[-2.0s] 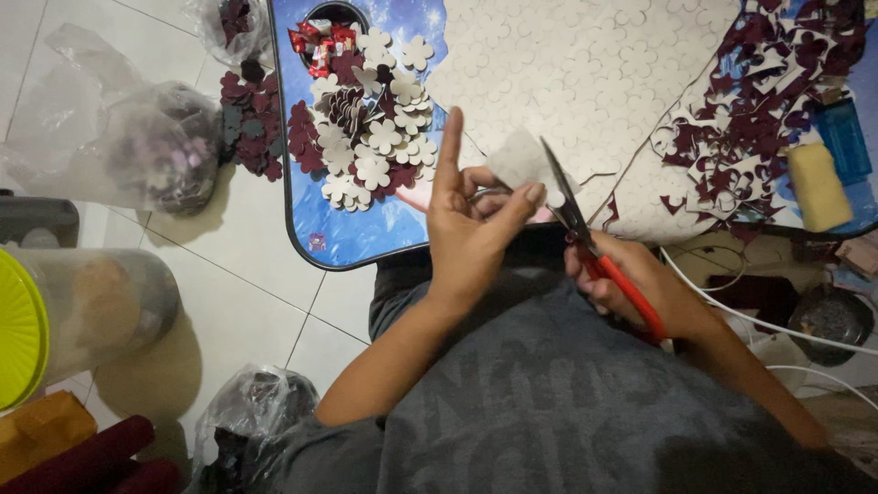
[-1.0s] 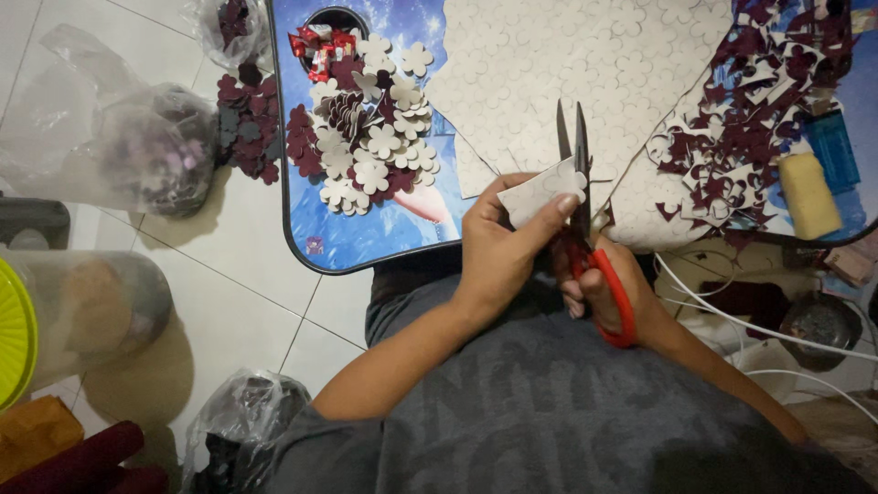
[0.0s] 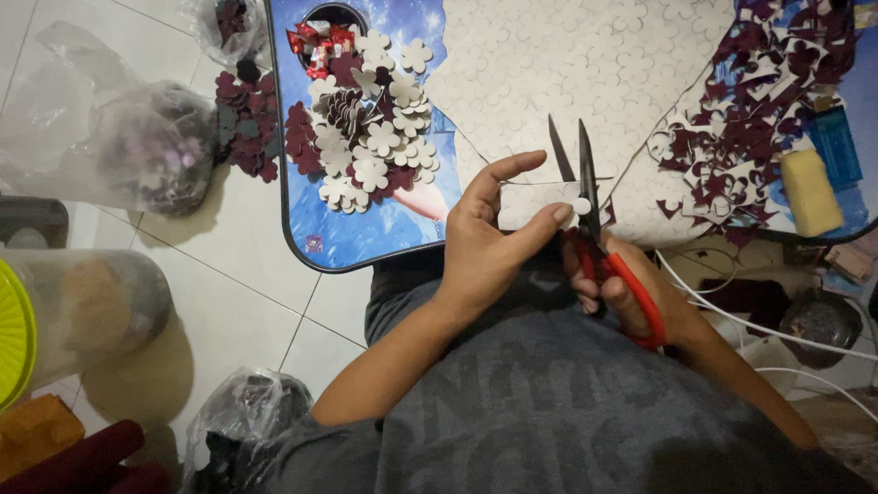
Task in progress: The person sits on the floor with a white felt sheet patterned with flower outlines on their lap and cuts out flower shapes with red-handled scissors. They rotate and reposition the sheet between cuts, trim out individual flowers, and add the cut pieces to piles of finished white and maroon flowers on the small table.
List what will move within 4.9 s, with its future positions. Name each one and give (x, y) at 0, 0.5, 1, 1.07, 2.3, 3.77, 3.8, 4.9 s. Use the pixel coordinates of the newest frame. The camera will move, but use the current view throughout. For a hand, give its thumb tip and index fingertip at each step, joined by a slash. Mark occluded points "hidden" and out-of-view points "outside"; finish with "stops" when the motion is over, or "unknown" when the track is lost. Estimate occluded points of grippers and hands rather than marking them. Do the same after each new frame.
small white felt piece: (539, 204) (543, 207) (530, 195) (528, 194) (529, 159) (554, 163) (554, 163) (565, 165)
left hand: (562, 210)/(542, 157) (566, 213)/(543, 158) (549, 209)/(512, 139) (545, 207)/(508, 137) (536, 196)/(496, 134) (541, 205)/(500, 136) (541, 205)/(499, 136) (531, 203)/(485, 131)
right hand: (617, 285)/(576, 273) (621, 288)/(573, 268) (614, 288)/(580, 274) (612, 287)/(581, 275) (596, 290)/(564, 272) (597, 290)/(576, 279) (598, 290)/(576, 280) (598, 302)/(582, 286)

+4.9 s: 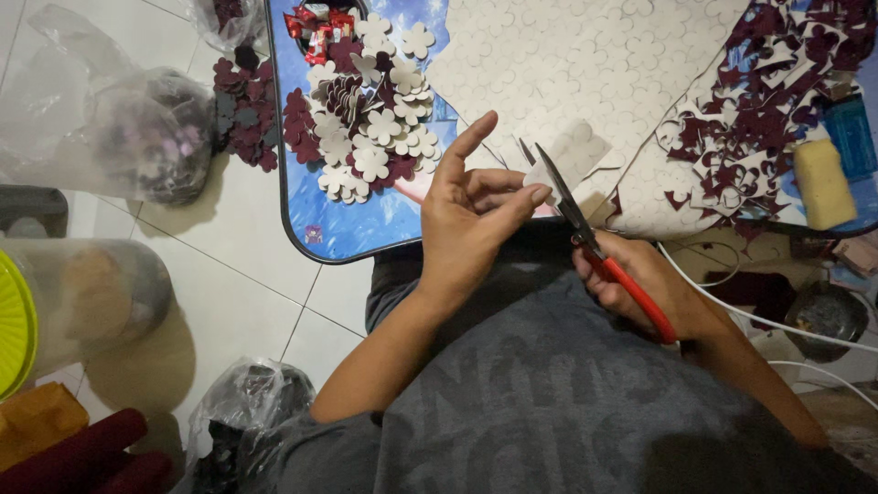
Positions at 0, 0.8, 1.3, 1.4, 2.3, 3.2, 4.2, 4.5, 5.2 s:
small white felt piece: (571, 155) (569, 165) (546, 152) (545, 156) (544, 162) (552, 170) (560, 163) (566, 150) (583, 172)
left hand: (535, 194)/(489, 120) (522, 184)/(479, 115) (557, 193)/(548, 174) (563, 195)/(556, 186) (565, 196)/(558, 195) (556, 199)/(539, 156) (524, 182)/(507, 140) (532, 184)/(503, 136) (553, 200)/(529, 145)
right hand: (602, 295)/(585, 278) (597, 294)/(597, 287) (608, 276)/(567, 261) (610, 279)/(562, 259) (585, 271)/(563, 259) (620, 285)/(569, 267) (597, 285)/(591, 285) (589, 276)/(580, 272) (604, 280)/(568, 263)

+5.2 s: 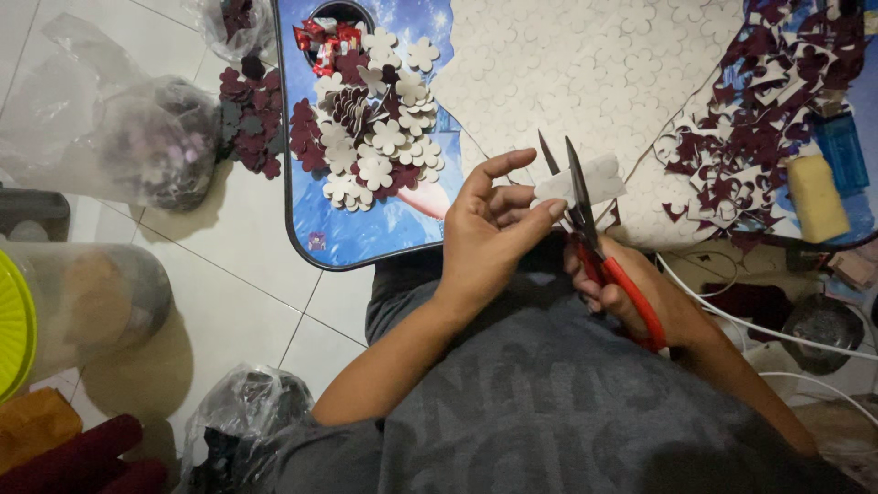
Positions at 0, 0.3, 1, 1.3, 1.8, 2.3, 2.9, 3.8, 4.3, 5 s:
small white felt piece: (584, 182) (584, 187) (586, 188) (588, 190) (589, 200) (580, 207) (589, 175) (583, 176) (583, 173) (591, 194)
left hand: (555, 209)/(532, 156) (547, 207)/(524, 152) (540, 199)/(511, 147) (550, 204)/(524, 153) (554, 213)/(522, 151) (542, 211)/(514, 145) (558, 210)/(544, 174) (567, 217)/(557, 217) (563, 207)/(556, 188) (557, 219)/(547, 187)
right hand: (605, 289)/(569, 272) (610, 290)/(580, 280) (594, 289)/(584, 283) (591, 287)/(573, 272) (607, 296)/(581, 283) (604, 304)/(596, 291) (610, 290)/(565, 269) (603, 291)/(574, 279) (592, 290)/(567, 270) (608, 293)/(575, 278)

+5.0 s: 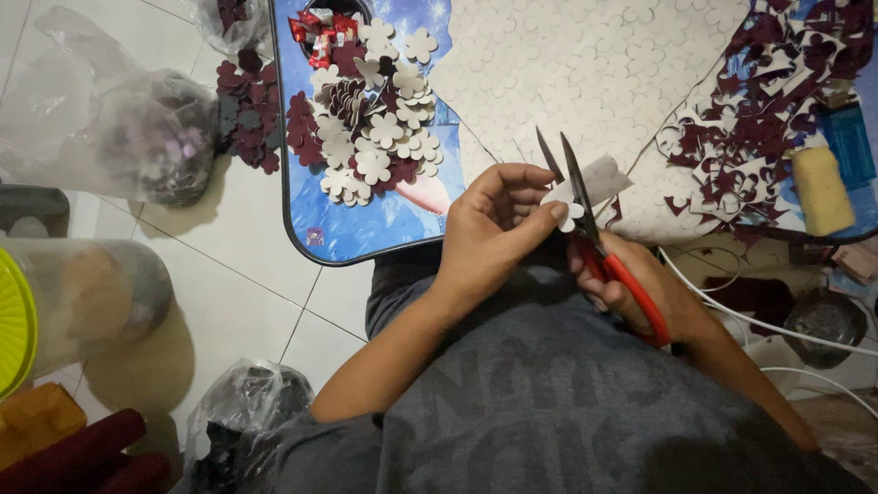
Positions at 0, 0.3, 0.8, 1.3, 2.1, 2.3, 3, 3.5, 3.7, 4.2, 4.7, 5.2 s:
small white felt piece: (593, 185) (589, 190) (584, 203) (580, 186) (576, 205) (565, 197) (562, 178) (564, 175) (564, 173) (565, 173) (585, 174) (600, 172)
white felt flower: hidden hidden hidden hidden hidden hidden hidden hidden hidden hidden (554, 192) (572, 199)
left hand: (558, 210)/(548, 178) (545, 206)/(536, 175) (532, 198)/(521, 169) (548, 195)/(530, 157) (547, 207)/(525, 153) (540, 204)/(518, 150) (540, 197)/(513, 155) (539, 202)/(514, 146) (537, 198)/(506, 142) (533, 197)/(509, 150) (550, 200)/(547, 186) (559, 207)/(561, 208)
right hand: (610, 285)/(576, 270) (613, 288)/(587, 279) (610, 291)/(594, 289) (594, 286)/(575, 275) (607, 289)/(579, 275) (606, 294)/(582, 280) (592, 288)/(577, 275) (598, 293)/(580, 278) (597, 297)/(586, 283) (599, 295)/(589, 286) (606, 281)/(570, 270) (604, 281)/(574, 270)

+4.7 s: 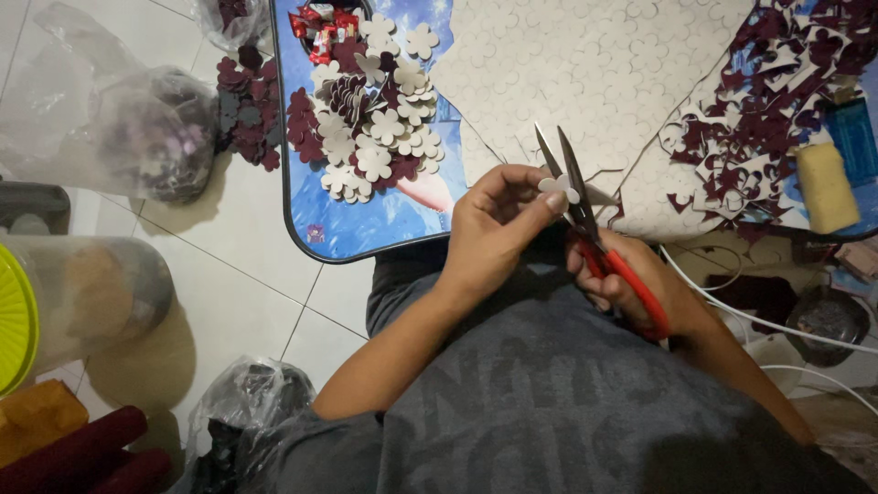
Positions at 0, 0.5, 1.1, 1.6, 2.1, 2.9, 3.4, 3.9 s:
small white felt piece: (589, 172) (604, 169) (604, 166) (612, 183) (601, 179) (583, 179) (579, 179) (560, 202)
white felt flower: (557, 189) (574, 196) (575, 201) (580, 212) (569, 210) (552, 208) (543, 206) (527, 178)
left hand: (553, 198)/(550, 183) (563, 204)/(564, 205) (567, 198)/(562, 178) (572, 212)/(569, 192) (556, 202)/(562, 187) (545, 196)/(526, 150) (540, 193)/(507, 132) (512, 172)/(490, 128)
right hand: (610, 279)/(573, 268) (607, 279)/(577, 268) (597, 280)/(575, 265) (620, 289)/(569, 255) (611, 284)/(582, 269) (602, 288)/(590, 277) (588, 293)/(594, 280) (600, 264)/(596, 270)

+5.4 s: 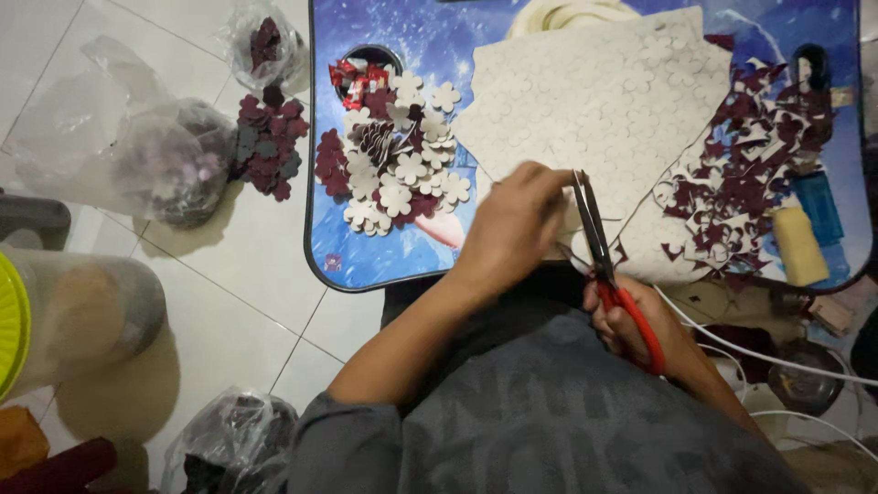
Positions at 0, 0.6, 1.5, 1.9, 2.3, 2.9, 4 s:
red-handled scissors: (605, 274) (599, 276) (618, 280) (612, 294) (609, 300) stops
small white felt piece: (565, 220) (572, 154) (553, 179) (582, 227) (579, 238) (577, 240) (597, 226)
left hand: (564, 205)/(571, 178) (547, 160)/(533, 120) (565, 211)/(559, 192) (582, 255)/(576, 224) (579, 263)/(582, 244) (581, 260)/(580, 244) (580, 253)/(579, 228)
right hand: (611, 312)/(591, 309) (590, 314)/(575, 299) (614, 329)/(587, 303) (613, 346)/(580, 307) (610, 353)/(584, 323) (620, 355)/(585, 328) (624, 355)/(578, 320)

